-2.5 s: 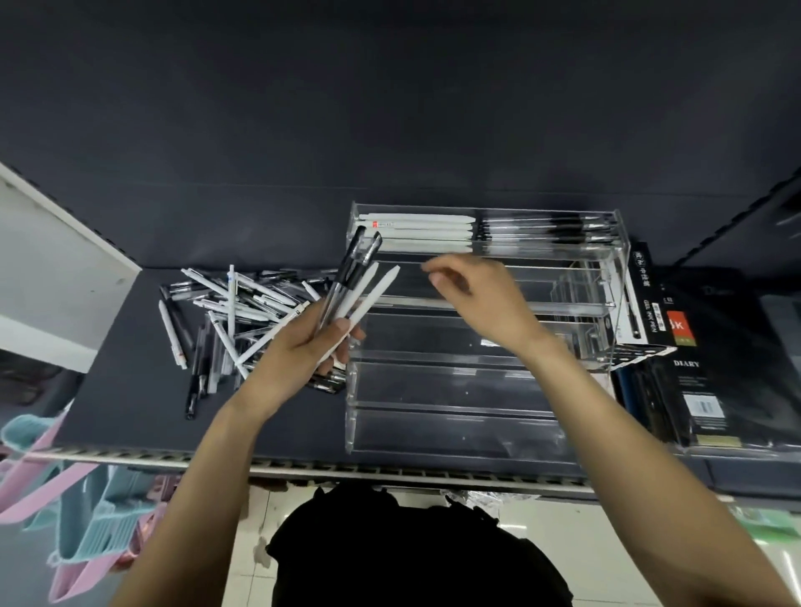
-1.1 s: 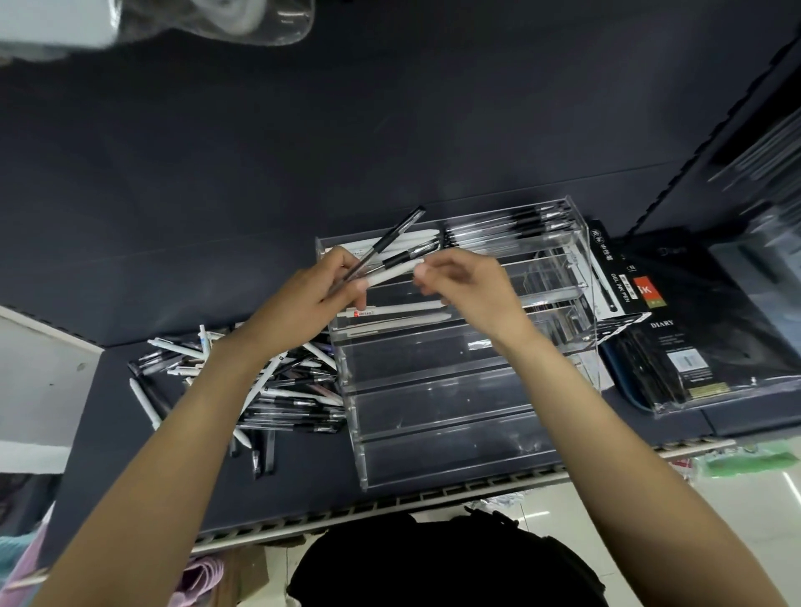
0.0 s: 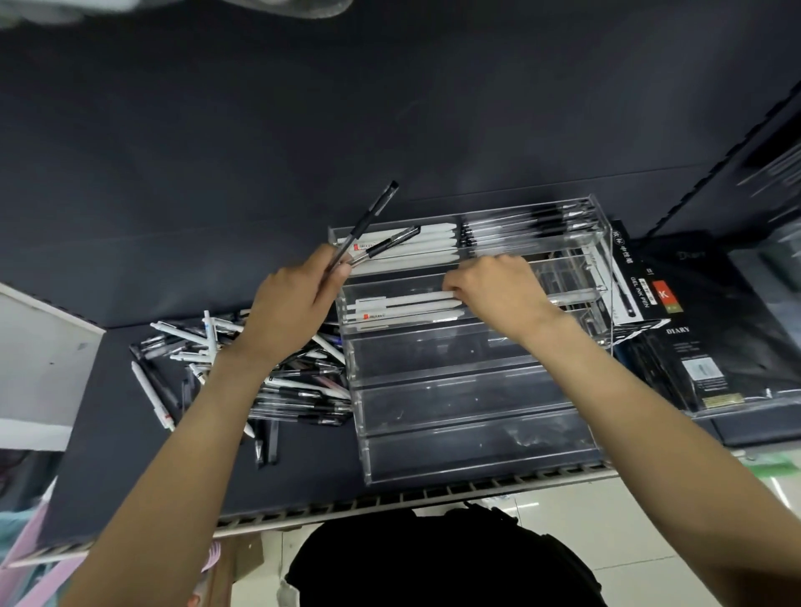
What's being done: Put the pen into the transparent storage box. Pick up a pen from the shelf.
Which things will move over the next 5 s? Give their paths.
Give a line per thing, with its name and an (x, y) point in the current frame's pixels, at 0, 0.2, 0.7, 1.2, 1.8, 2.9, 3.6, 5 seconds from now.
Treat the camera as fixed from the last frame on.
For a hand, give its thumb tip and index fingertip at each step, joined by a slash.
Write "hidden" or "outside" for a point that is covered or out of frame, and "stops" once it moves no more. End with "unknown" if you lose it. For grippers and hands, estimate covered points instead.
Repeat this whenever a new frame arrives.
black gel pen: (378, 248) (390, 254) (468, 295) (529, 339) (545, 337) hidden hidden hidden
black gel pen: (363, 225) (376, 232) (462, 266) (486, 292) (538, 325) hidden hidden hidden
left hand: (348, 260)/(338, 258) (355, 265)/(352, 257) (450, 298)/(447, 306) (463, 302)/(465, 298) (517, 329)/(518, 324) (441, 377)/(456, 366) (197, 431)/(181, 413) (225, 468)/(229, 450)
right hand: (461, 281)/(444, 281) (465, 284)/(448, 289) (509, 288)/(496, 273) (584, 324)/(576, 322) (600, 335)/(560, 337) (517, 356)/(496, 337) (307, 427)/(280, 385) (228, 421)/(236, 400)

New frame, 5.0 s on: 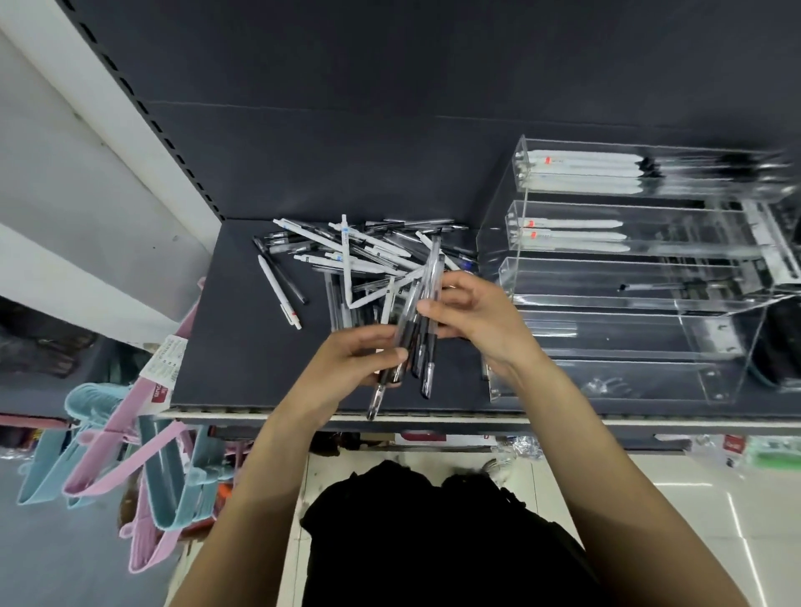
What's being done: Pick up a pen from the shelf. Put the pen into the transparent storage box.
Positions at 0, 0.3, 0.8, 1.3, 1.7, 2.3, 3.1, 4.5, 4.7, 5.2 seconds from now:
bunch of black gel pens: (413, 325) (428, 327) (441, 334) (395, 294) (446, 289) (655, 314) (648, 302) (663, 304) hidden hidden
black gel pen: hidden hidden hidden hidden (456, 278) (673, 270) (729, 283) hidden hidden hidden
black gel pen: hidden hidden hidden hidden hidden hidden hidden (669, 300) (721, 269) (673, 281)
left hand: (405, 351)/(413, 334) (421, 335)/(431, 326) (451, 336)/(466, 325) (405, 284)/(418, 268) (468, 291)/(487, 271) (667, 294)/(672, 285) (671, 281)/(643, 277) (698, 282)/(682, 274) (678, 286)/(669, 289) (686, 289)/(663, 300)
right hand: (417, 305)/(422, 288) (424, 310)/(436, 297) (431, 315)/(441, 308) (449, 312)/(458, 294) (498, 314)/(495, 301) (751, 293)/(743, 281) (752, 279)/(734, 267) (713, 321)/(700, 303) (761, 283)/(758, 268) (722, 284)/(718, 285)

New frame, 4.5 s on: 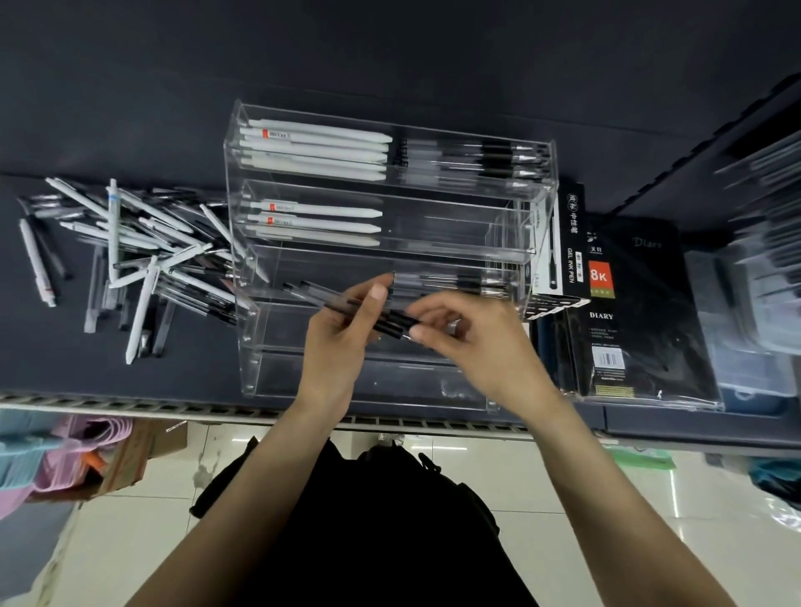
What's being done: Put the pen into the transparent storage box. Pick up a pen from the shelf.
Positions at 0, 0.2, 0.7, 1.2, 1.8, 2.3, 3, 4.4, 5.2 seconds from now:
black gel pen: (363, 307) (451, 272) (447, 279) hidden hidden hidden hidden hidden hidden
black gel pen: (350, 314) (357, 322) (360, 314) (448, 281) (451, 280) (442, 286) hidden hidden hidden
bunch of white and black pens: hidden hidden hidden hidden hidden hidden hidden (91, 272) (102, 291)
left hand: (382, 289)/(395, 277) (373, 292)/(391, 292) (372, 296)/(368, 305) (415, 312)/(398, 288) (359, 307)/(362, 296) (352, 307)/(356, 290) (158, 311)/(119, 259) (89, 285)/(102, 260) (97, 291)/(127, 266)
right hand: (408, 333)/(402, 312) (486, 292)/(485, 274) (494, 285)/(487, 286) (487, 295)/(484, 285) (490, 299)/(490, 293) (496, 281)/(498, 281) (208, 311)/(213, 279) (99, 267)/(89, 278) (83, 276)/(127, 271)

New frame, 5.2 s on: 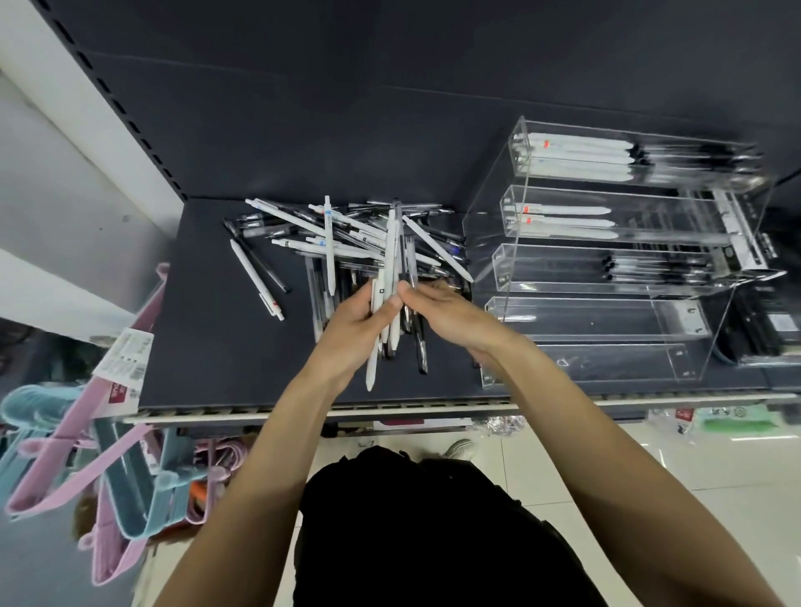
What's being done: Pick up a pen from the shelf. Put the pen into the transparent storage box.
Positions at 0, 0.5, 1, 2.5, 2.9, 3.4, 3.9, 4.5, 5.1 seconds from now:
bunch of white and black pens: (390, 294) (372, 280) (381, 277) (602, 260) (613, 274) (595, 290) (585, 288) (632, 280) (601, 292)
black gel pen: hidden hidden hidden (616, 239) (608, 249) (606, 264) (673, 258) hidden hidden
black gel pen: hidden hidden hidden hidden hidden (588, 271) (590, 274) (640, 265) (665, 269)
white pen: hidden hidden hidden hidden hidden hidden (584, 277) (634, 272) (600, 283)
white pen: hidden hidden hidden hidden hidden hidden (584, 287) (632, 283) (599, 292)
white pen: hidden hidden hidden hidden hidden hidden (586, 301) (635, 294) (603, 303)
left hand: (401, 293)/(406, 270) (386, 289)/(397, 263) (394, 282)/(409, 275) (640, 246)/(606, 230) (617, 257)/(583, 233) (601, 268)/(590, 245) (589, 267)/(594, 248) (643, 260)/(640, 235) (604, 269)/(614, 251)
right hand: (397, 279)/(391, 277) (367, 268)/(382, 309) (394, 212)/(392, 176) (654, 283)/(655, 261) (670, 283)/(685, 267) (652, 277)/(643, 257) (718, 266)/(718, 263) (716, 269)/(690, 259) (707, 270)/(703, 273)

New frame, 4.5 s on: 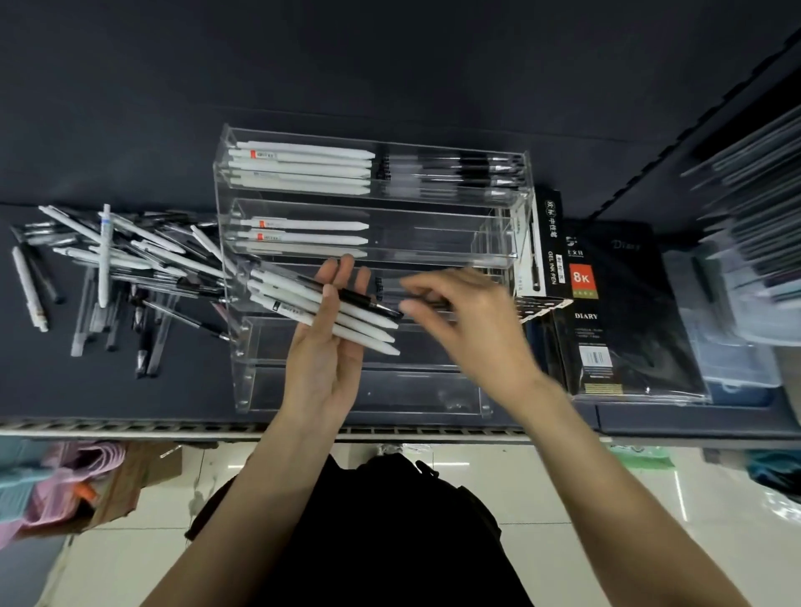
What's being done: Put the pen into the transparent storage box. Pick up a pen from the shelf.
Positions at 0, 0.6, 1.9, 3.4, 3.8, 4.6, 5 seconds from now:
bunch of white and black pens: (323, 308) (299, 319) (226, 336) hidden hidden hidden hidden
black gel pen: (335, 292) (439, 292) hidden hidden hidden hidden hidden
white pen: (325, 299) (302, 309) (292, 224) (289, 224) hidden hidden hidden
white pen: (322, 312) (297, 319) (226, 328) (290, 217) hidden hidden hidden
white pen: (325, 324) (301, 332) (230, 342) (244, 293) (268, 220) (248, 217) hidden
left hand: (332, 287)/(342, 257) (312, 294)/(315, 275) (229, 303)/(235, 284) (223, 272)/(242, 245) (264, 244)/(243, 212) (63, 311)/(55, 304) (120, 264)/(98, 229)
right hand: (403, 300)/(402, 285) (481, 295)/(480, 299) (340, 226)/(336, 220) (336, 220)/(333, 221) (315, 244)/(308, 229) (146, 293)/(133, 286) (143, 247)/(164, 222)

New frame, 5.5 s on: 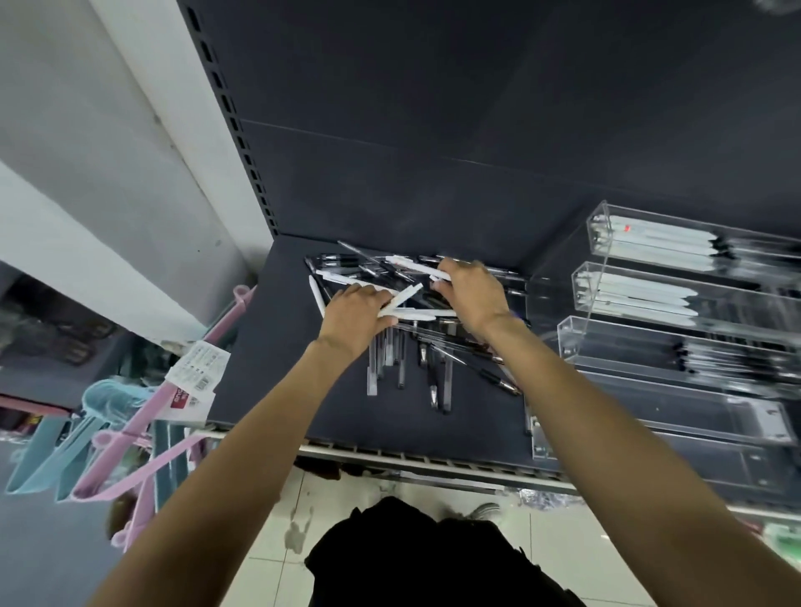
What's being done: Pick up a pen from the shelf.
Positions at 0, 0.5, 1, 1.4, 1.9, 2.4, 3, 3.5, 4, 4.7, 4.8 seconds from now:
bunch of white pens: (382, 300) (384, 279) (445, 336) (480, 351) (504, 375) (520, 392) (520, 388) (494, 363) (491, 376) (466, 396) (465, 390)
white pen: (423, 268) (497, 264) (507, 329) (515, 340) (526, 374) (538, 370) (529, 374) hidden hidden hidden hidden
white pen with blue label: (398, 300) (391, 273) (457, 331) (487, 342) (511, 364) (520, 382) (576, 292) (512, 342) (503, 360) hidden hidden
black gel pen: hidden (471, 255) (470, 347) (499, 357) (517, 371) (530, 397) (525, 397) (503, 365) (505, 388) (560, 317) (565, 282)
left hand: (397, 309)/(389, 288) (387, 283)/(403, 283) (455, 323)/(479, 327) (500, 346)/(518, 339) (529, 372)/(544, 350) (547, 393)/(561, 376) (536, 386)/(545, 357) (504, 351)/(501, 319) (509, 370)/(516, 344) (473, 385)/(483, 367) (471, 382)/(481, 364)
right hand: (437, 281)/(444, 271) (511, 227)/(504, 224) (506, 269)/(498, 272) (536, 287)/(523, 275) (529, 320)/(531, 309) (536, 335)/(524, 305) (639, 253)/(644, 256) (547, 384)/(550, 365) (534, 343)/(527, 326) (617, 304)/(625, 301) (609, 344)/(622, 339)

